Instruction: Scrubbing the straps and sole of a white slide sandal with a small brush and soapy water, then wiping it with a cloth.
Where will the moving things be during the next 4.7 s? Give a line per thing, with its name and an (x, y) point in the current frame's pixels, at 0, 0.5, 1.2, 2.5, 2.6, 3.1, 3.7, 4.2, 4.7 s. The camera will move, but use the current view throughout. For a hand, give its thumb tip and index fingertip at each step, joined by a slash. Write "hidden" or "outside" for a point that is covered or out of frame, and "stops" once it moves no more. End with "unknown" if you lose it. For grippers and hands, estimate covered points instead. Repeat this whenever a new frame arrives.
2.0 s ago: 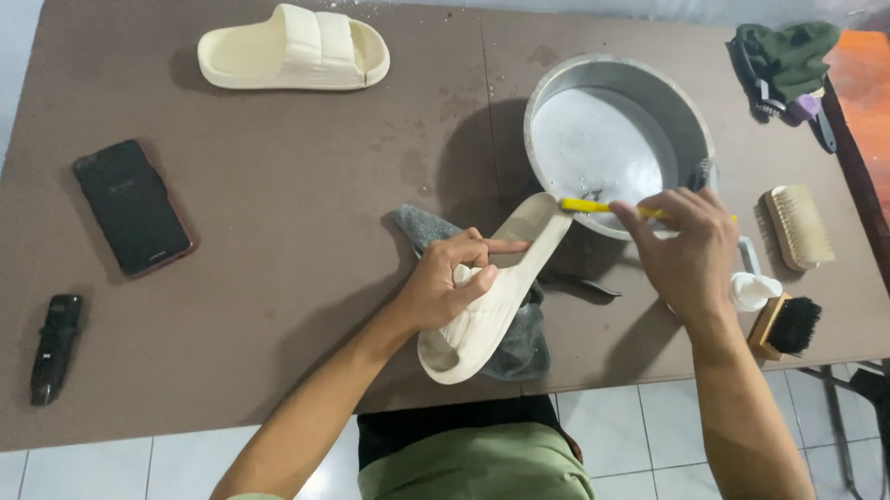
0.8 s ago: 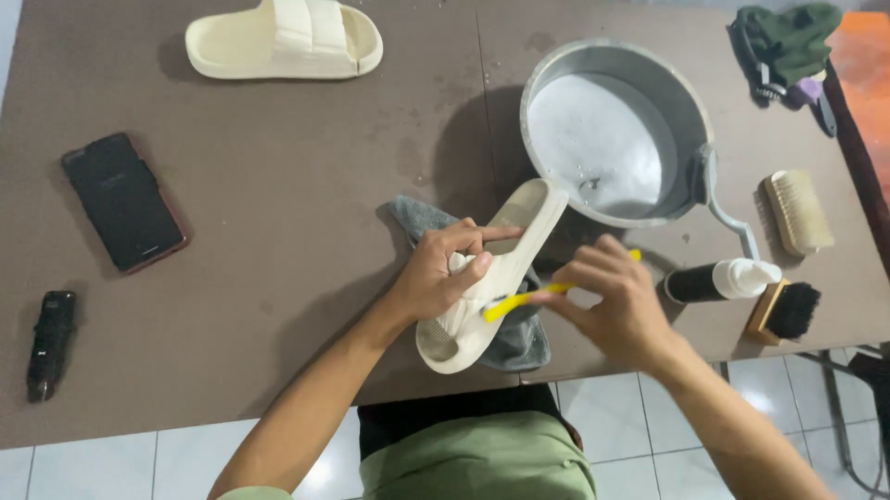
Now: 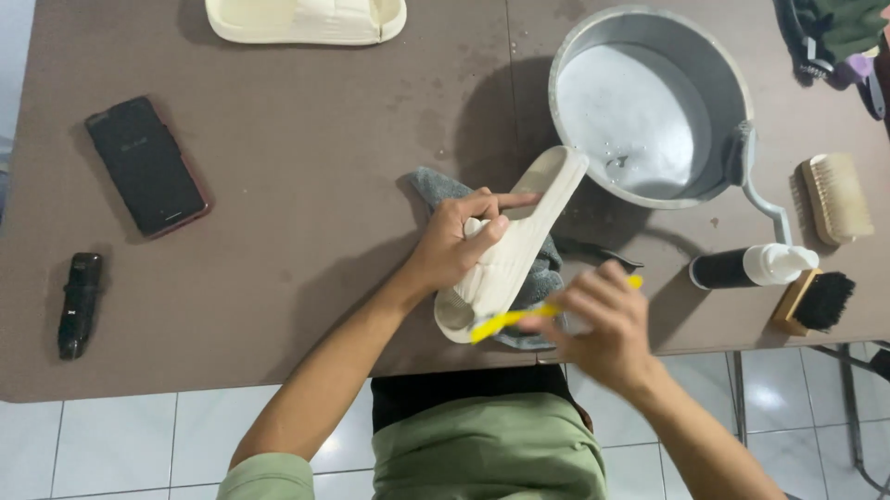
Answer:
white slide sandal: (510, 244) (509, 251) (506, 256) (437, 162) (414, 147) (401, 157) (406, 155) (394, 162) (358, 156)
small yellow brush: (556, 307) (544, 314) (573, 261) (630, 255) stops
grey cloth: (526, 282) (526, 282) (526, 282) (526, 282) (526, 282) (583, 219) (449, 130) (510, 126) (417, 204)
left hand: (510, 219)/(490, 246) (509, 222)/(488, 248) (507, 227)/(490, 251) (425, 179)/(410, 213) (419, 185)/(399, 216) (426, 202)/(401, 233) (441, 208)/(420, 229) (415, 198)/(400, 230) (356, 166)/(362, 204)
right hand: (534, 301)/(557, 302) (533, 297)/(554, 298) (568, 237)/(590, 238) (612, 273)/(633, 249) (573, 286)/(596, 256) (641, 202)/(646, 165) (455, 22)/(442, 71) (580, 26)/(538, 63) (414, 228)/(417, 174)

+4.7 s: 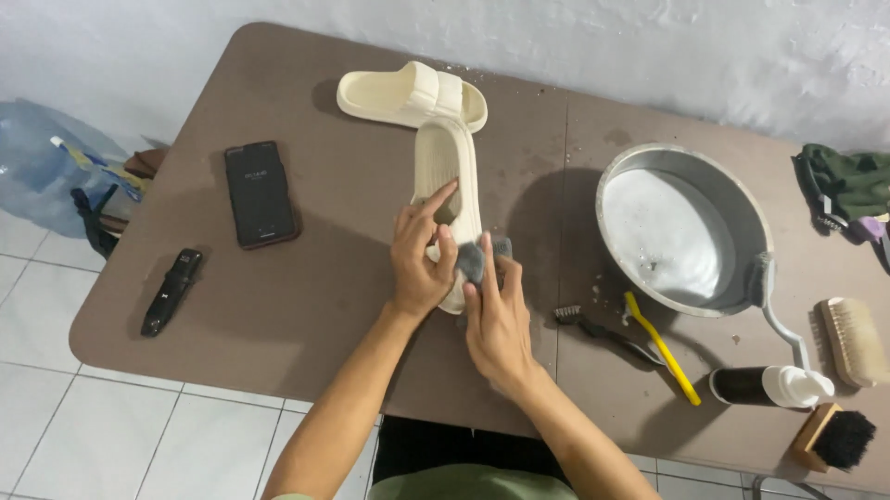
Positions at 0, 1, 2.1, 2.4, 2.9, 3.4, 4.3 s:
white slide sandal: (448, 211) (417, 198) (467, 243) (449, 219) (445, 229) (449, 229) (490, 264)
small yellow brush: (663, 349) (663, 349) (663, 349) (663, 349) (663, 349) (663, 349) (628, 331)
grey cloth: (483, 260) (485, 307) (469, 211) (490, 336) (470, 329) (486, 355) (483, 359)
left hand: (446, 219)/(440, 250) (383, 200)/(399, 179) (453, 213)/(457, 245) (421, 206)/(438, 182) (410, 204)/(436, 200) (404, 199)/(421, 202) (514, 245)/(489, 249)
right hand: (472, 281)/(484, 236) (456, 348)/(454, 334) (471, 222)/(481, 224) (461, 359)/(466, 358) (451, 352)/(456, 340) (489, 364)/(500, 322) (610, 330)/(612, 319)

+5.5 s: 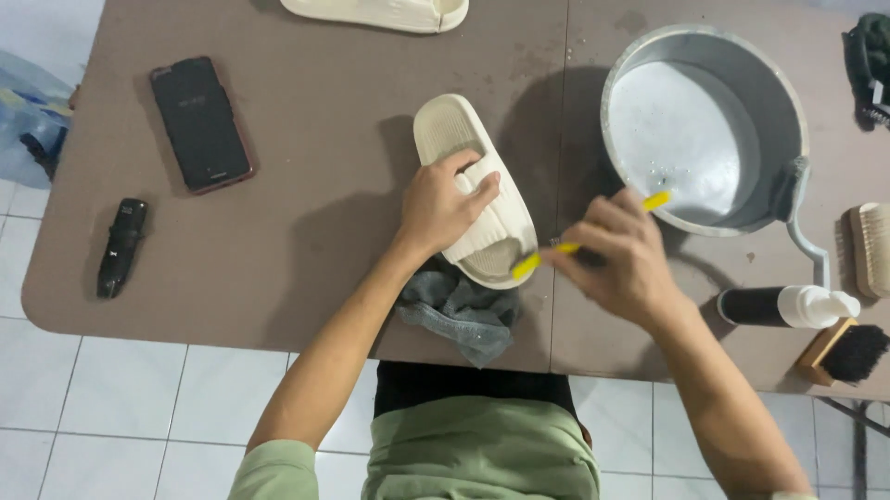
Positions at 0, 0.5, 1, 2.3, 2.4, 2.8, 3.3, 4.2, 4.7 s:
white slide sandal: (476, 192) (474, 194) (446, 174) (440, 162) (438, 166) (438, 158) (452, 175) (466, 180) (495, 226)
small yellow brush: (591, 236) (577, 270) (519, 321) (573, 211) (570, 211) (622, 156) (684, 218) (758, 230) (715, 262)
grey cloth: (459, 308) (459, 308) (459, 308) (542, 195) (527, 199) (529, 224) (526, 350) stops
left hand: (501, 180)/(484, 182) (497, 180)/(482, 185) (440, 148)/(436, 164) (415, 148)/(423, 155) (416, 142)/(423, 149) (401, 132)/(411, 138) (436, 163)/(440, 168) (466, 218)/(469, 176) (506, 254)/(527, 216)
right hand: (544, 258)/(566, 254) (536, 271)/(561, 270) (503, 326)/(504, 308) (560, 190)/(574, 181) (535, 184)/(549, 177) (595, 157)/(575, 167) (659, 222)/(664, 197) (753, 238)/(744, 228) (714, 283)/(720, 274)

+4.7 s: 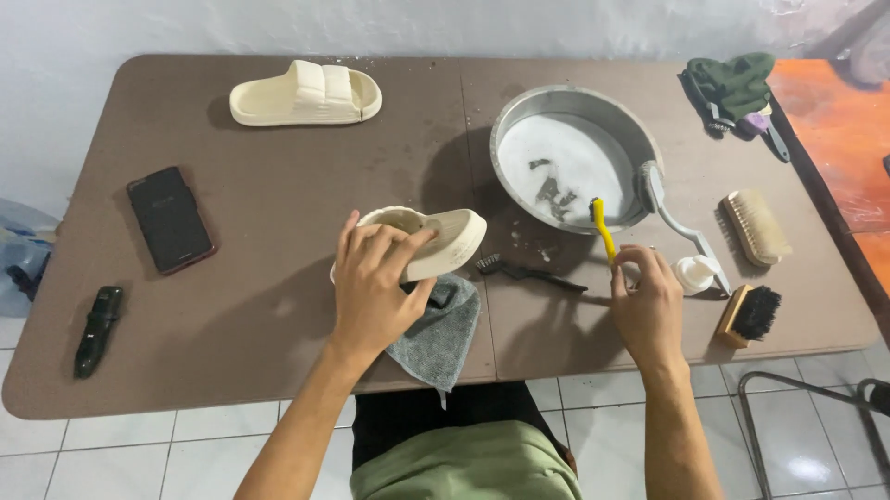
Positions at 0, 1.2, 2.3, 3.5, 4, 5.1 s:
white slide sandal: (412, 246) (495, 261) (423, 257) (426, 290) (426, 283) (439, 266)
small yellow brush: (610, 250) (612, 239) (603, 245) (573, 294) (576, 289) (562, 312)
black pump bottle with white top: (684, 279) (614, 285) (681, 269) stops
left hand: (428, 269)/(433, 232) (528, 284)/(573, 256) (450, 274)/(494, 244) (471, 299)/(506, 266) (475, 294)/(507, 269) (469, 304)/(497, 299)
right hand: (617, 268)/(617, 259) (581, 292)/(622, 247) (606, 262)/(611, 238) (529, 290)/(568, 293) (533, 288)/(570, 298) (535, 303)/(566, 310)

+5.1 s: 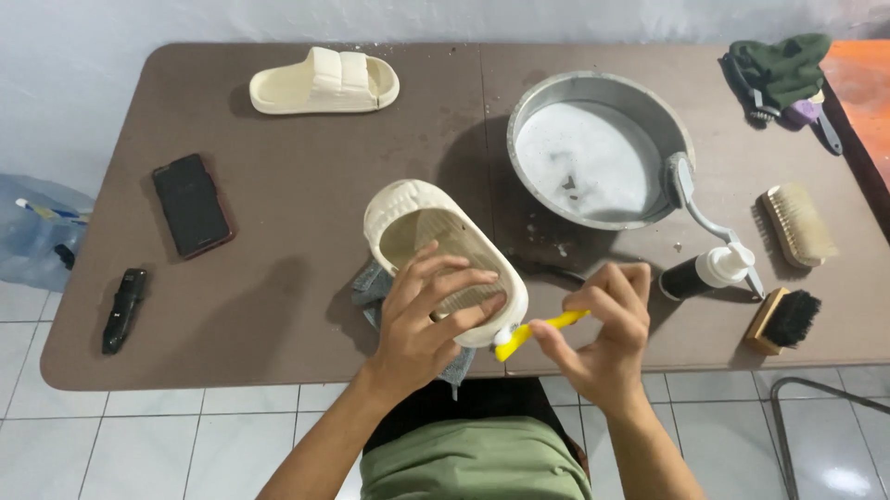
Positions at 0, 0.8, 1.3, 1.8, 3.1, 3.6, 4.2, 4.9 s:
white slide sandal: (445, 264) (446, 289) (416, 279) (418, 293) (341, 284) (339, 293) (392, 266) (412, 239)
small yellow brush: (570, 318) (553, 342) (573, 329) (597, 292) (615, 279) stops
grey cloth: (392, 308) (392, 308) (392, 308) (392, 308) (453, 282) (486, 316) (454, 312) (450, 221)
left hand: (475, 304)/(503, 301) (486, 340)/(487, 332) (475, 313)/(495, 304) (468, 313)/(488, 314) (408, 260)/(447, 221) (408, 302)/(448, 290) (421, 296)/(394, 266) (404, 282)/(365, 253)
right hand: (544, 305)/(578, 314) (527, 335)/(566, 326) (533, 320)/(576, 318) (560, 289)/(591, 303) (463, 224)/(472, 220) (441, 213)/(447, 224) (434, 206)/(449, 199) (458, 229)/(467, 189)

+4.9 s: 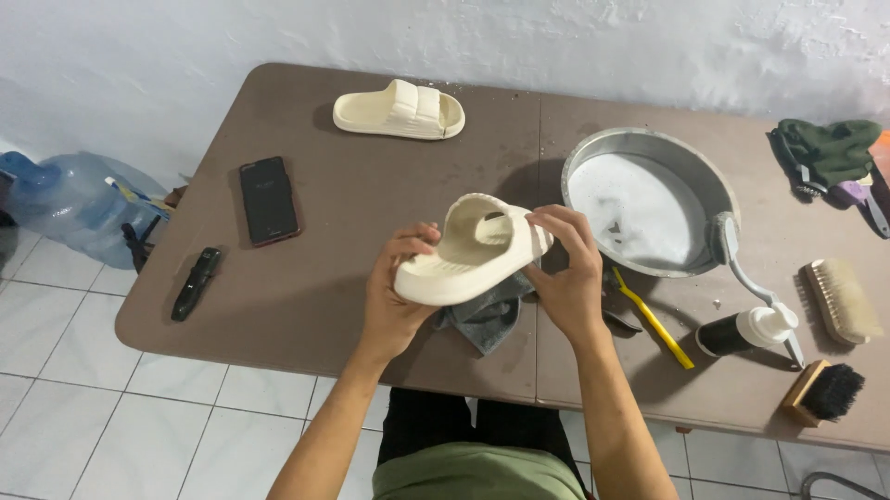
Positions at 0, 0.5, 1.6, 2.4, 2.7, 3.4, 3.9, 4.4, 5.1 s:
white slide sandal: (470, 253) (466, 244) (495, 324) (498, 304) (499, 318) (503, 326) stops
small yellow brush: (655, 321) (655, 321) (655, 321) (652, 308) (648, 325) (647, 289) (614, 300) (640, 278) (612, 290)
left hand: (460, 290)/(430, 258) (423, 262)/(392, 217) (476, 327)/(500, 312) (449, 336)/(460, 324) (455, 346)/(464, 335) (457, 360)/(461, 347) (457, 363)/(456, 351) (460, 363)/(454, 352) (465, 361)/(453, 351)
right hand: (511, 252)/(526, 216) (534, 268)/(576, 231) (568, 284)/(561, 242) (653, 320)/(662, 297) (641, 321)/(647, 315) (616, 287)/(606, 278) (586, 294)/(586, 293) (597, 284)/(598, 285) (584, 291)/(586, 289)

